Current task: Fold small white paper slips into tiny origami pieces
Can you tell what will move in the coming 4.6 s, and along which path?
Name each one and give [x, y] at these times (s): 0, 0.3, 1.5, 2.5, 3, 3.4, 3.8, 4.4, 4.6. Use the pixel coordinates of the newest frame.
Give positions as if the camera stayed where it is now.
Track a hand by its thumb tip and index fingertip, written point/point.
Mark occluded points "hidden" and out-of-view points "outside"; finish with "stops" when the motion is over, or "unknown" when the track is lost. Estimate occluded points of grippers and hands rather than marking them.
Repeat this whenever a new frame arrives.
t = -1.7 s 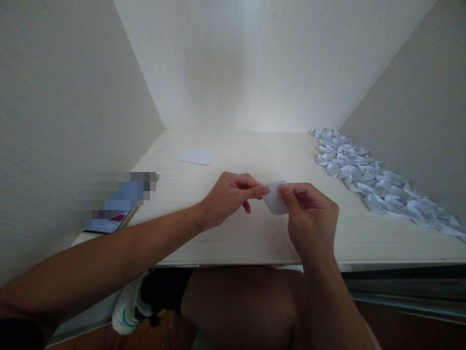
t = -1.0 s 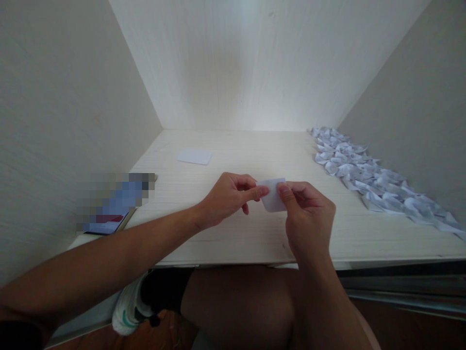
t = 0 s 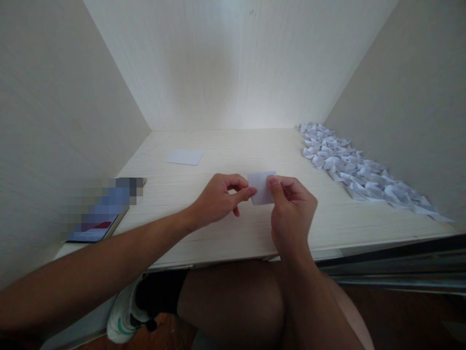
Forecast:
small folded white paper slip: [262, 188] [263, 187] [268, 185] [259, 170] [265, 188] [261, 192] stops
left hand: [266, 192]/[251, 198] [266, 195]/[252, 199] [264, 203]/[250, 204] [258, 188]/[247, 193] [257, 208]/[262, 201] [263, 220]/[262, 205] [255, 214]/[261, 201] [251, 212]/[259, 197] [247, 204]/[255, 192]
right hand: [268, 176]/[265, 182] [269, 175]/[266, 181] [278, 172]/[274, 180] [256, 178]/[260, 174] [266, 195]/[278, 183] [270, 197]/[273, 186] [270, 215]/[263, 205] [263, 223]/[258, 212] [261, 224]/[259, 211]

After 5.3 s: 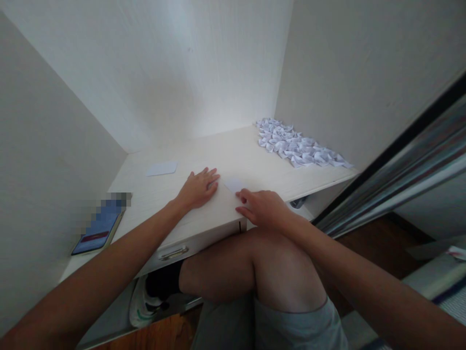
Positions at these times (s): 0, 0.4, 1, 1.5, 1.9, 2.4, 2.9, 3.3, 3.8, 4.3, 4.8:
small folded white paper slip: [233, 184] [228, 181] [224, 181] [221, 175] [211, 166] [223, 168] [217, 166] [217, 167] [216, 169] stops
left hand: [216, 183]/[220, 176] [213, 181]/[219, 171] [221, 185]/[222, 167] [217, 175]/[216, 178] [209, 164]/[207, 169] [222, 187]/[219, 167] [214, 174]/[216, 172] [213, 172]/[212, 174] [212, 170]/[210, 165] stops
right hand: [239, 207]/[240, 197] [237, 192]/[236, 184] [233, 182]/[226, 171] [223, 171]/[223, 175] [228, 176]/[217, 162] [231, 171]/[223, 169] [220, 174]/[218, 171] [220, 170]/[220, 171] [217, 168]/[223, 168] [218, 169]/[221, 161] [219, 169]/[221, 164]

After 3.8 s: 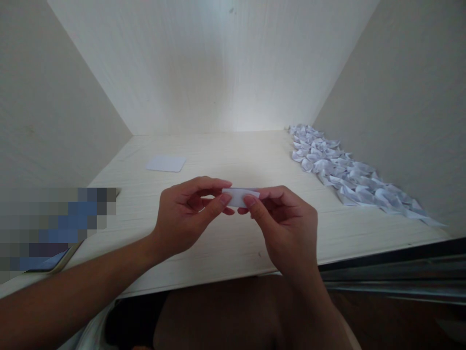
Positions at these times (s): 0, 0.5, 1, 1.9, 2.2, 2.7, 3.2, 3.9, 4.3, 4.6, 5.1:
small folded white paper slip: [240, 197] [241, 199] [243, 200] [242, 201] [241, 202] [241, 204] [241, 205] [241, 217] [241, 211] [238, 212] [243, 204]
left hand: [233, 197]/[231, 187] [236, 198]/[231, 189] [238, 196]/[233, 190] [233, 196]/[233, 190] [233, 196]/[233, 191] [233, 197]/[233, 192] [236, 198]/[234, 194] [238, 211]/[241, 211] [242, 205]/[240, 208] [238, 204]/[237, 207] [246, 211]/[240, 205]
right hand: [243, 196]/[252, 198] [244, 197]/[252, 185] [244, 197]/[249, 189] [245, 197]/[251, 189] [248, 194]/[250, 196] [246, 198]/[248, 195] [243, 201]/[246, 195] [244, 210]/[242, 218] [244, 205]/[242, 213] [242, 205]/[240, 213] [244, 199]/[244, 204]

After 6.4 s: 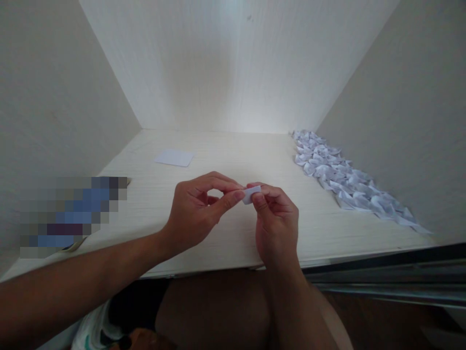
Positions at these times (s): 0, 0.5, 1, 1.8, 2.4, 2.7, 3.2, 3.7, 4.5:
small folded white paper slip: [250, 194] [248, 191] [249, 193] [252, 195] [252, 194] [250, 189] [243, 190] [238, 191] [232, 193]
left hand: [243, 193]/[243, 194] [248, 194]/[242, 196] [246, 197]/[240, 202] [245, 201]/[241, 208] [245, 202]/[239, 214] [244, 196]/[238, 210] [239, 191]/[227, 211] [232, 188]/[220, 208] [223, 177]/[215, 196]
right hand: [251, 191]/[254, 192] [251, 188]/[252, 191] [251, 190]/[250, 196] [256, 191]/[256, 197] [255, 189]/[256, 198] [255, 187]/[248, 202] [243, 190]/[241, 209] [239, 191]/[234, 207] [231, 192]/[228, 210]

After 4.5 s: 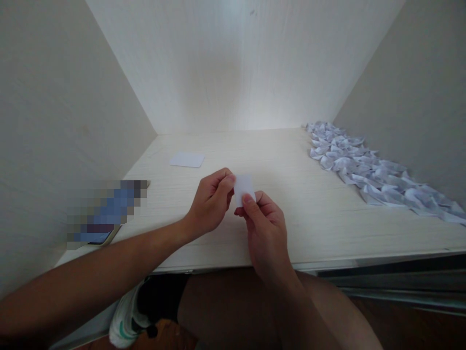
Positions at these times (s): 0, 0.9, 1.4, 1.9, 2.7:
small folded white paper slip: [244, 191] [248, 191] [254, 194] [260, 203] [257, 210]
left hand: [234, 175]/[227, 194] [250, 182]/[252, 175] [254, 187]/[252, 185] [259, 199]/[255, 199] [248, 207]/[252, 206]
right hand: [243, 190]/[241, 208] [256, 182]/[246, 191] [261, 182]/[251, 189] [260, 195]/[260, 193] [258, 210]/[259, 197]

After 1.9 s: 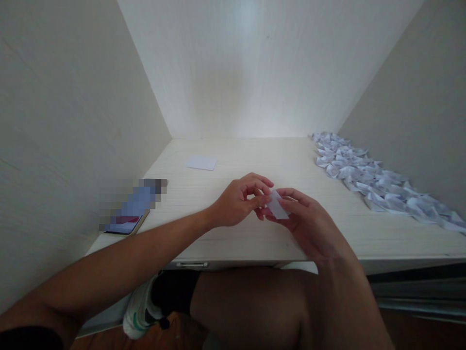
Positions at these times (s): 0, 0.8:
small folded white paper slip: [275, 203] [269, 211]
left hand: [276, 199]/[270, 200] [260, 208]/[264, 207]
right hand: [277, 196]/[275, 195] [269, 211]/[271, 199]

